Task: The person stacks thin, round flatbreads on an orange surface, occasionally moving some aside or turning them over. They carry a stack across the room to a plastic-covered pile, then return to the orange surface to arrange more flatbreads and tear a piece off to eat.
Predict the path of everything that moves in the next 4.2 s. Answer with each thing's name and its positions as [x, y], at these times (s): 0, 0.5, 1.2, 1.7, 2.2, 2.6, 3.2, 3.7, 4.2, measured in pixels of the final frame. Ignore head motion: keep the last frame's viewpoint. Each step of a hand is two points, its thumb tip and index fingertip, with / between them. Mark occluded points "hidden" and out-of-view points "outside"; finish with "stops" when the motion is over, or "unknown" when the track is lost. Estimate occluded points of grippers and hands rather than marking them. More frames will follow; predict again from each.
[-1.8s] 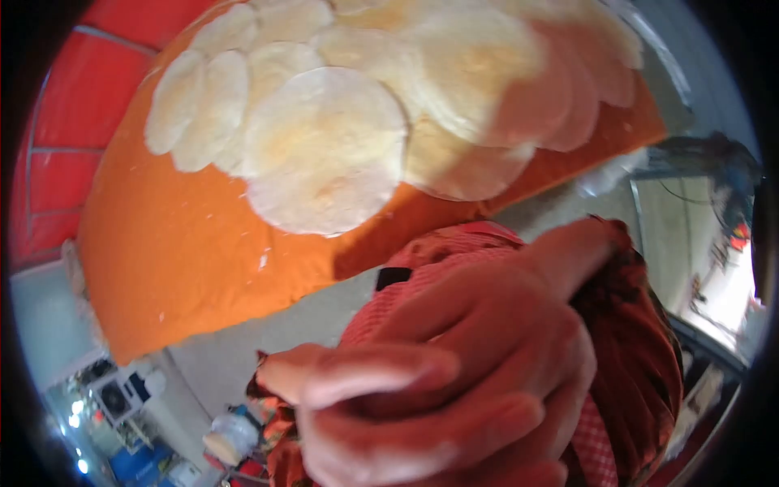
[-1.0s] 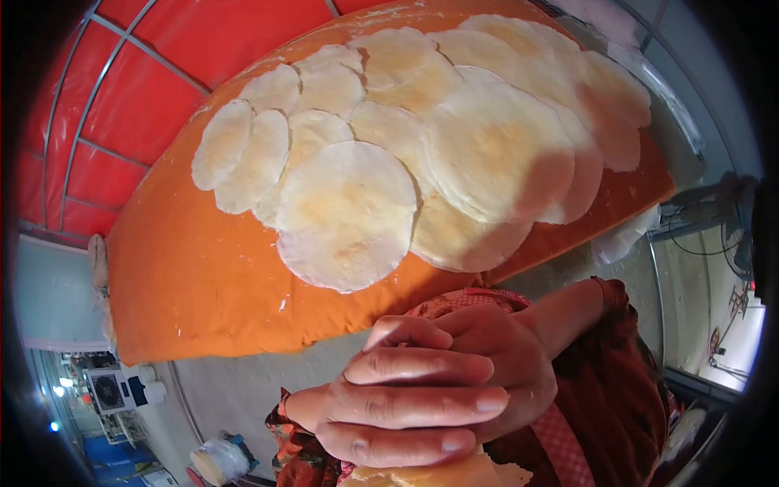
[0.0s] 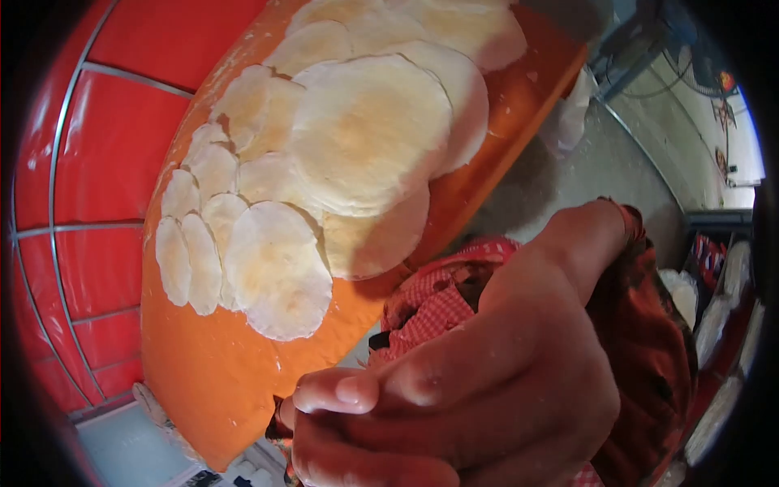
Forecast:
torn piece of flatbread: [410, 192] [477, 87] [532, 106] [503, 94] [473, 103] hidden hidden hidden hidden
round flatbread: [279, 269] [279, 269] [279, 269] [279, 269] [279, 269] [279, 269] [254, 290] [121, 302] [177, 261]
left hand: [440, 461]/[329, 430] [493, 136]/[432, 79] [462, 159]/[467, 130] [457, 152]/[454, 133] [385, 116]/[383, 102] [307, 300]/[292, 304] [273, 357]/[266, 357] [220, 351]/[216, 352] [218, 344]/[216, 346]
right hand: outside [498, 95]/[485, 83] [536, 106]/[532, 105] [511, 94]/[515, 96] [484, 88]/[482, 86] [450, 118]/[439, 107] [238, 261]/[241, 259] [83, 301]/[87, 295] [179, 243]/[180, 235]

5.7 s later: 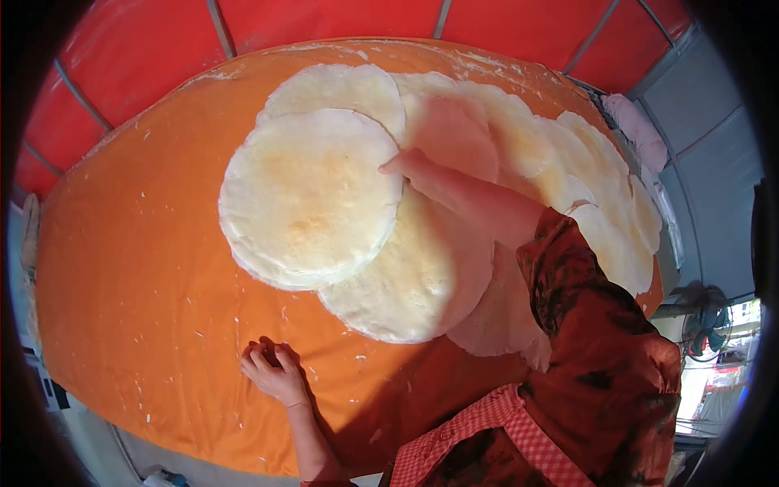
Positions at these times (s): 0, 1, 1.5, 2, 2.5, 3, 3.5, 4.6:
round flatbread: [310, 197] [313, 102] [330, 122] [469, 177] [594, 249] [606, 238] stops
round flatbread: [411, 268] [411, 268] [411, 268] [411, 268] [411, 268] [411, 248] [412, 206] [423, 152]
right hand: [380, 167]/[387, 164] [378, 74]/[375, 71] [385, 95]/[380, 93] unknown

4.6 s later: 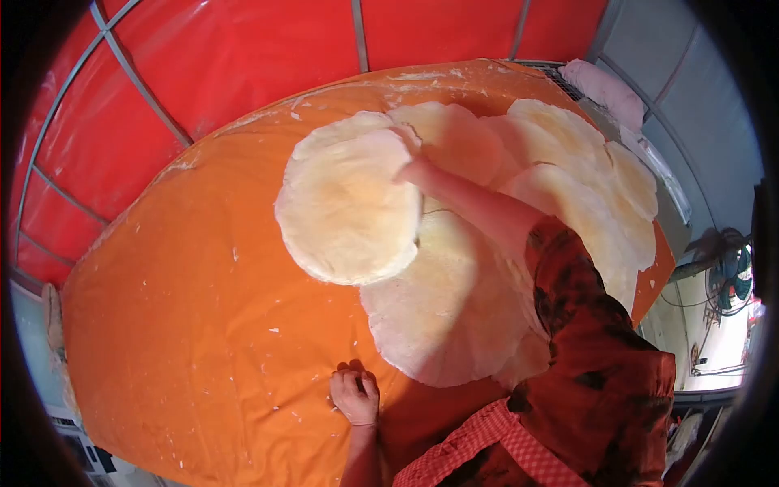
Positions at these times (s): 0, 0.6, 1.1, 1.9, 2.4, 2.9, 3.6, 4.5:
round flatbread: [349, 205] [352, 170] [353, 166] [548, 288] [552, 283] [552, 283] hidden hidden
round flatbread: [438, 304] [438, 304] [438, 304] [429, 301] [467, 286] [597, 167] [546, 266] [546, 266]
round flatbread: [632, 180] [632, 180] [632, 180] [632, 180] [632, 180] [632, 180] [632, 180] [633, 117]
left hand: [362, 373]/[357, 377] [363, 371]/[358, 374] [365, 368]/[361, 372] [418, 370]/[406, 370] [475, 288]/[462, 278] [687, 156]/[669, 138] [560, 366]/[552, 362] [605, 312]/[604, 313]
right hand: [387, 176]/[383, 151] [397, 137]/[396, 113] [387, 125]/[377, 104] [597, 249]/[590, 224] [623, 281]/[622, 268] [659, 307]/[657, 302] [667, 275]/[663, 274] [649, 113]/[645, 108]

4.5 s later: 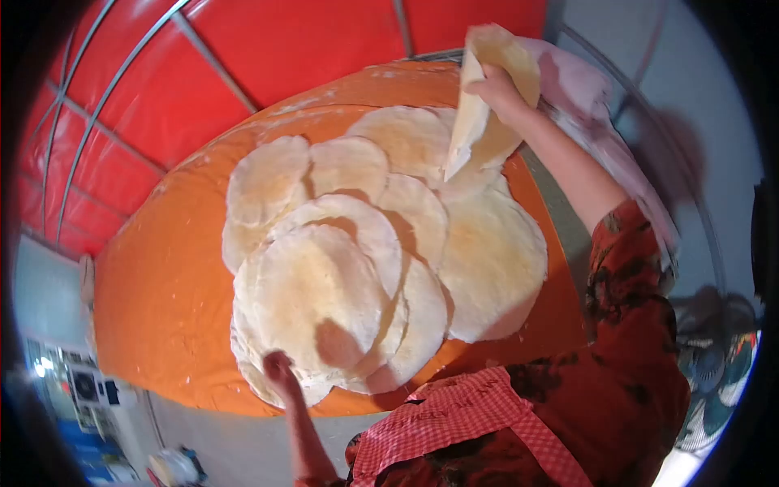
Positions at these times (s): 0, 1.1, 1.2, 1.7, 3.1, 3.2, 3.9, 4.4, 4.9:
round flatbread: [489, 103] [274, 183] [267, 185] [252, 189] [244, 199] [243, 201] [323, 273] stops
round flatbread: hidden hidden hidden hidden [334, 171] [333, 171] [330, 172] [365, 134] [391, 141]
left hand: [280, 356]/[282, 356] [214, 316]/[209, 317] stops
right hand: [467, 90]/[466, 84] [291, 162]/[296, 160] [275, 170]/[278, 164] [264, 171]/[266, 163] unknown

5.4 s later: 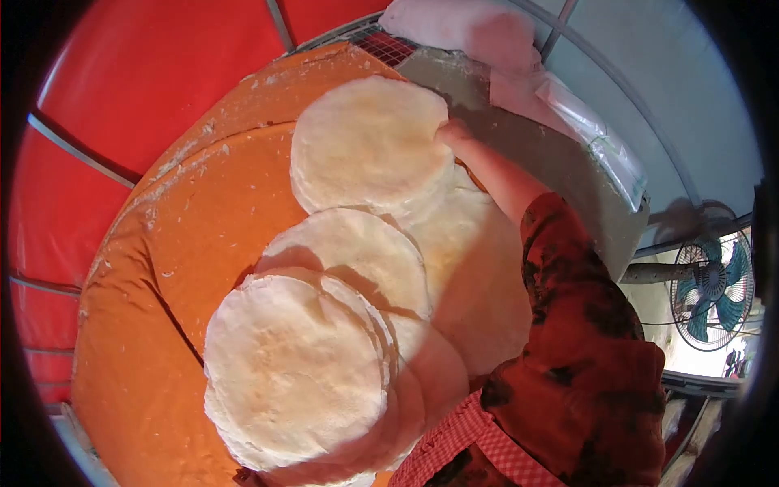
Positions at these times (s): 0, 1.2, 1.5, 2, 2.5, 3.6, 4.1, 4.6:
round flatbread: [371, 146] [245, 468] [368, 366] outside [321, 449] stops
round flatbread: [359, 256] [359, 256] hidden hidden hidden [338, 255] [373, 240] [487, 263]
left hand: [251, 465]/[242, 468] [250, 462]/[237, 465] [250, 477]/[246, 476] outside outside [451, 482]/[440, 486] [453, 481]/[444, 483] [445, 471]/[437, 472]
right hand: [434, 139]/[437, 131] outside [431, 383]/[422, 347] unknown

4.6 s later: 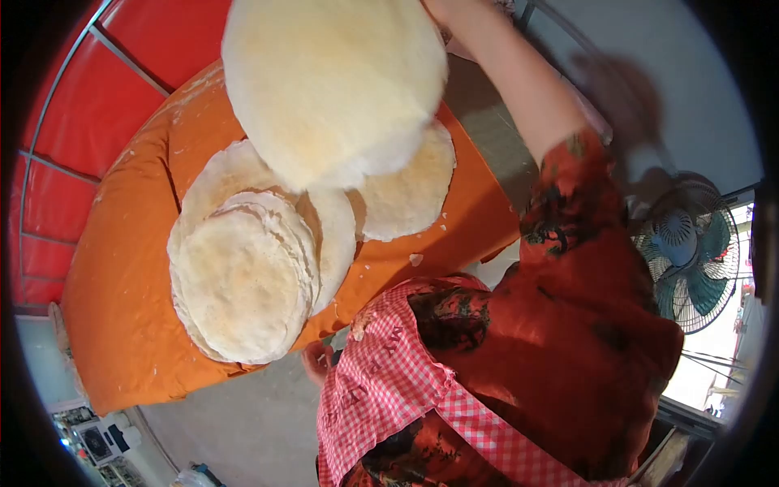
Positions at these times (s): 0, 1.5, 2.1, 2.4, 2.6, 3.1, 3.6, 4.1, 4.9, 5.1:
round flatbread: [331, 85] [389, 166] [331, 109] [299, 235] [302, 233] [302, 233] [302, 233] [302, 233] [309, 227] [306, 225]
round flatbread: hidden [215, 139] [215, 139] [215, 139] [215, 139] [319, 115] [160, 138] [214, 231] stops
left hand: [329, 350]/[320, 345] [325, 337]/[320, 334] [313, 342]/[309, 338] [311, 345]/[306, 340] [313, 355]/[308, 352] [314, 348]/[312, 346] [288, 357]/[286, 356] [279, 374]/[274, 368] [312, 355]/[319, 345] [310, 346]/[319, 333]
right hand: [386, 20]/[365, 6] [431, 152]/[430, 149] [223, 90]/[218, 83] [199, 213]/[187, 202] [360, 101]/[366, 95] [400, 95]/[397, 83] [122, 91]/[125, 80] [266, 204]/[271, 202] [334, 271]/[337, 273] [321, 268]/[325, 266]

